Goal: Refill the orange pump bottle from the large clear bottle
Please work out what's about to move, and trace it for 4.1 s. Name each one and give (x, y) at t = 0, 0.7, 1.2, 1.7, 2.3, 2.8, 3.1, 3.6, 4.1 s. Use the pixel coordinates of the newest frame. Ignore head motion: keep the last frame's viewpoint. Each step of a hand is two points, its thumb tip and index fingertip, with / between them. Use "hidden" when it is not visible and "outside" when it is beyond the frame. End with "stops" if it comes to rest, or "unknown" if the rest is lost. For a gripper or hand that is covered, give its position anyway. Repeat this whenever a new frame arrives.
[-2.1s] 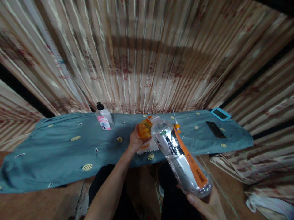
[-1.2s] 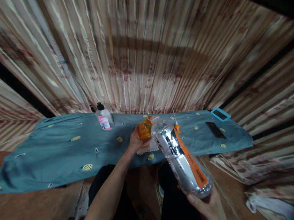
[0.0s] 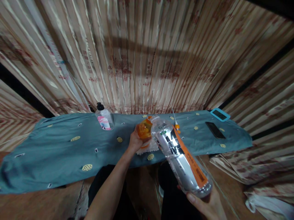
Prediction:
large clear bottle with silver and orange label: (181, 158) (181, 157) (180, 157) (179, 156) (180, 156) (177, 154) (177, 154) (175, 153) (176, 151)
right hand: (185, 190)/(192, 168) (187, 189)/(192, 168) (186, 190)/(191, 168) (187, 189)/(192, 169) (187, 190)/(191, 166) (184, 188)/(188, 165) (184, 187)/(189, 163) (183, 186)/(188, 161) (184, 185)/(186, 161)

